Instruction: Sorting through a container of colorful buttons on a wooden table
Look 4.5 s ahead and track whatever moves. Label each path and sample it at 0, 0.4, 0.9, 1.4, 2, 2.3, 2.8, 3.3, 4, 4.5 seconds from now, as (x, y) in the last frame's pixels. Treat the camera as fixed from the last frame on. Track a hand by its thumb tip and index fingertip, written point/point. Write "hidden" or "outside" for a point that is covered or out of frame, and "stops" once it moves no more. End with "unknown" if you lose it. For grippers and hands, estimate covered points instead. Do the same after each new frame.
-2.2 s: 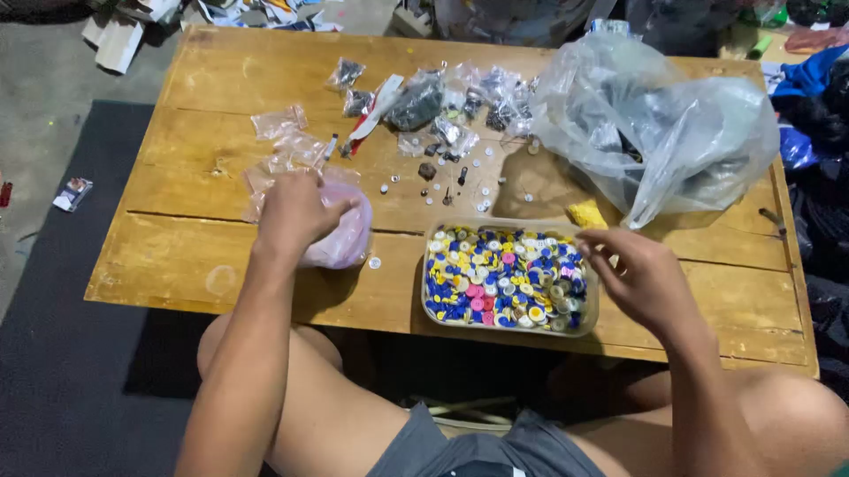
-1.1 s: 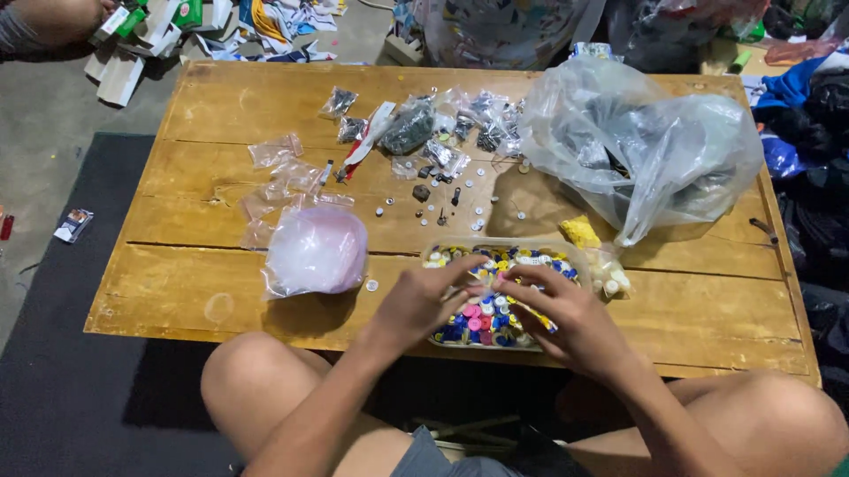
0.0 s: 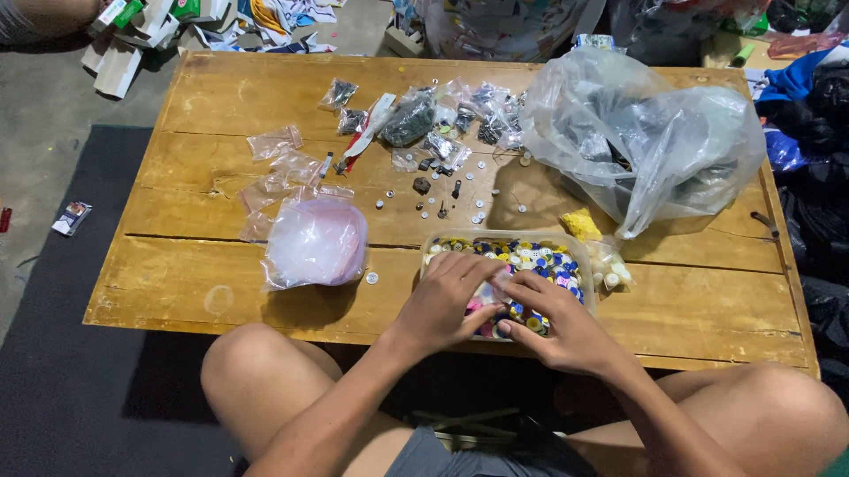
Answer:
small clear zip bag: (488, 294) (505, 302) (501, 300) (473, 271) (471, 275) (472, 278) (477, 280) (480, 288) (466, 271) (471, 279)
left hand: (496, 308)/(505, 262) (506, 316)/(516, 275) (499, 313)/(512, 278) (484, 289)/(485, 243) (476, 297)/(479, 253) (476, 297)/(477, 258) (483, 295)/(485, 257) (487, 301)/(487, 260) (482, 286)/(478, 246) (483, 294)/(481, 253)
right hand: (501, 322)/(485, 286) (492, 329)/(507, 317) (490, 329)/(502, 318) (498, 302)/(491, 279) (496, 318)/(491, 301) (505, 283)/(498, 270) (506, 277)/(500, 266) (504, 283)/(493, 266) (504, 300)/(490, 285) (504, 282)/(496, 273)

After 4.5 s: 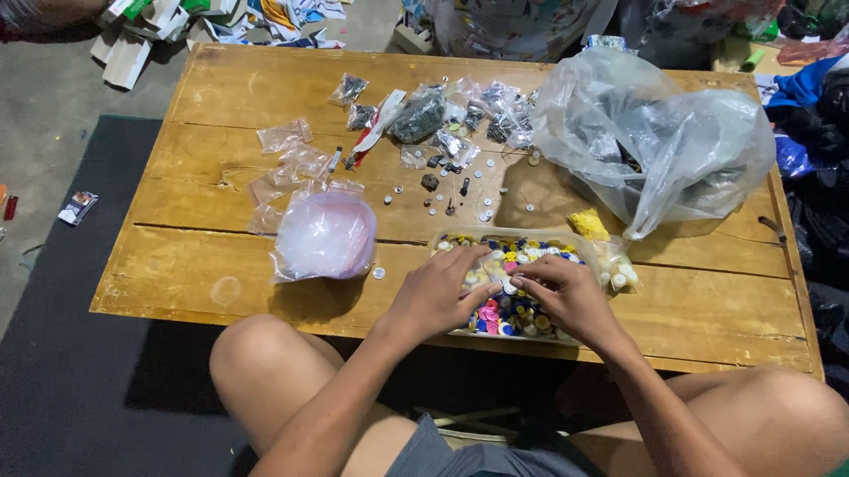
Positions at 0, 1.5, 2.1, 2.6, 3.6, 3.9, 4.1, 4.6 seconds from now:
right hand: (514, 279)/(506, 270) (514, 282)/(507, 267) (509, 300)/(506, 295) (521, 288)/(503, 277) (529, 278)/(521, 258) (519, 279)/(512, 265) (534, 269)/(526, 257) (510, 304)/(507, 295)

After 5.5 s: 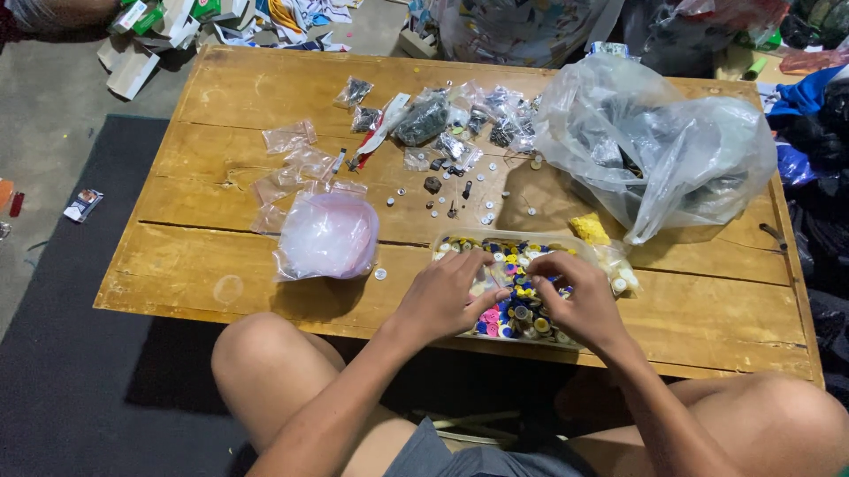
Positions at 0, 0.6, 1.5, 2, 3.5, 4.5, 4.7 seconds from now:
small clear zip bag: (490, 281) (494, 288) (491, 276) (494, 283) (499, 291) (482, 271) (476, 264)
left hand: (502, 294)/(492, 263) (508, 306)/(501, 270) (495, 290)/(494, 263) (503, 298)/(495, 268) (513, 306)/(509, 271) (508, 282)/(496, 252) (501, 271)/(492, 251)
right hand: (536, 279)/(525, 272) (519, 287)/(514, 268) (507, 307)/(505, 299) (530, 275)/(526, 260) (524, 287)/(514, 279) (524, 280)/(513, 269) (512, 298)/(506, 279)

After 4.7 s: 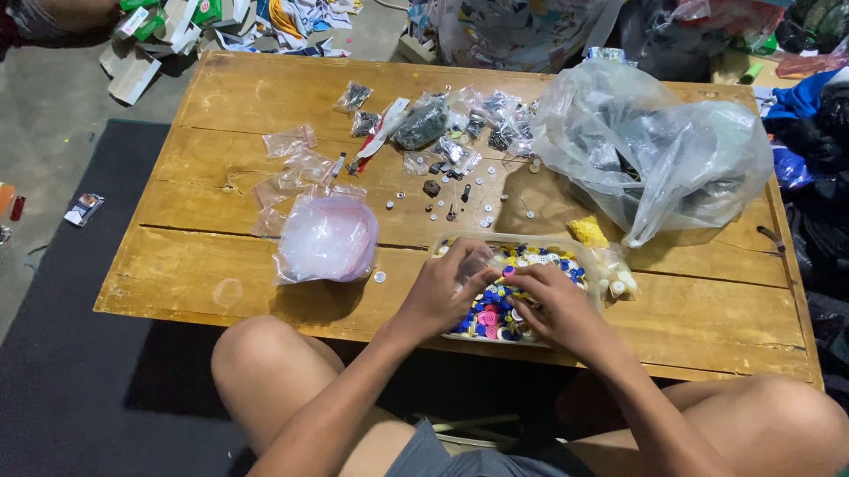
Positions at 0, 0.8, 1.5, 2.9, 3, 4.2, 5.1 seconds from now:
small clear zip bag: (475, 266) (458, 260) (484, 271) (493, 274) (492, 275) (500, 263) (499, 273)
left hand: (499, 273)/(491, 253) (442, 226)/(473, 231) (506, 286)/(501, 246) (496, 287)/(501, 246) (496, 288)/(504, 250) (486, 271)/(493, 236) (503, 298)/(504, 249)
right hand: (511, 300)/(505, 282) (522, 281)/(508, 269) (536, 274)/(523, 252) (516, 289)/(507, 279) (512, 295)/(504, 282) (545, 271)/(540, 263) (528, 287)/(522, 275)

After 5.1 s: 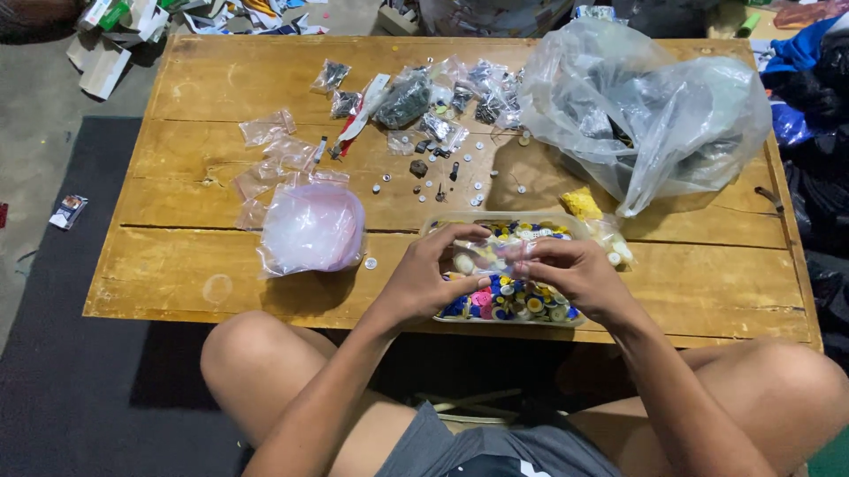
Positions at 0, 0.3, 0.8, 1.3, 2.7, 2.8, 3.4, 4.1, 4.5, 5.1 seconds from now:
small clear zip bag: (486, 257) (489, 265) (478, 264) (482, 265) (447, 220) (451, 221) (474, 232) (488, 245) (468, 224) (476, 238)
left hand: (489, 283)/(489, 232) (485, 286)/(488, 239) (469, 286)/(475, 234) (495, 291)/(500, 242) (473, 235)/(462, 195) (477, 236)/(466, 195) (486, 261)/(484, 207) (504, 262)/(501, 216) (492, 231)/(484, 203) (494, 254)/(488, 212)
right hand: (517, 269)/(510, 257) (530, 275)/(522, 258) (512, 276)/(502, 255) (507, 266)/(497, 253) (484, 261)/(478, 250) (488, 254)/(476, 245) (511, 236)/(509, 218) (535, 231)/(517, 224) (520, 221)/(513, 211) (515, 228)/(509, 220)

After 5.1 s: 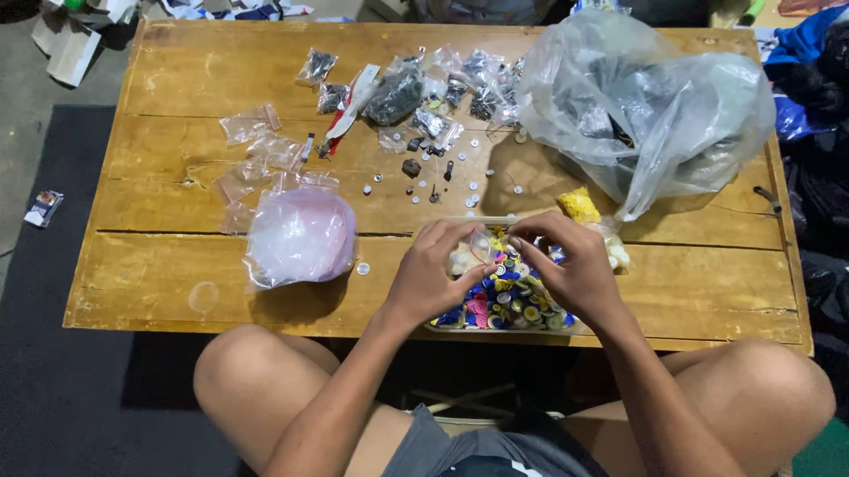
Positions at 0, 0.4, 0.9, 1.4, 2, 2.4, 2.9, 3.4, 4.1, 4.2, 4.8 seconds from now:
left hand: (490, 269)/(484, 224) (490, 264)/(481, 229) (487, 264)/(478, 232) (488, 284)/(485, 241) (490, 281)/(481, 235) (487, 284)/(485, 239) stops
right hand: (512, 241)/(506, 233) (518, 233)/(511, 231) (509, 262)/(503, 254) (502, 254)/(499, 244) (508, 251)/(503, 241) (498, 259)/(491, 246) (538, 245)/(522, 238) (518, 262)/(515, 249) (528, 238)/(520, 231) (528, 247)/(520, 230) (521, 275)/(510, 263)

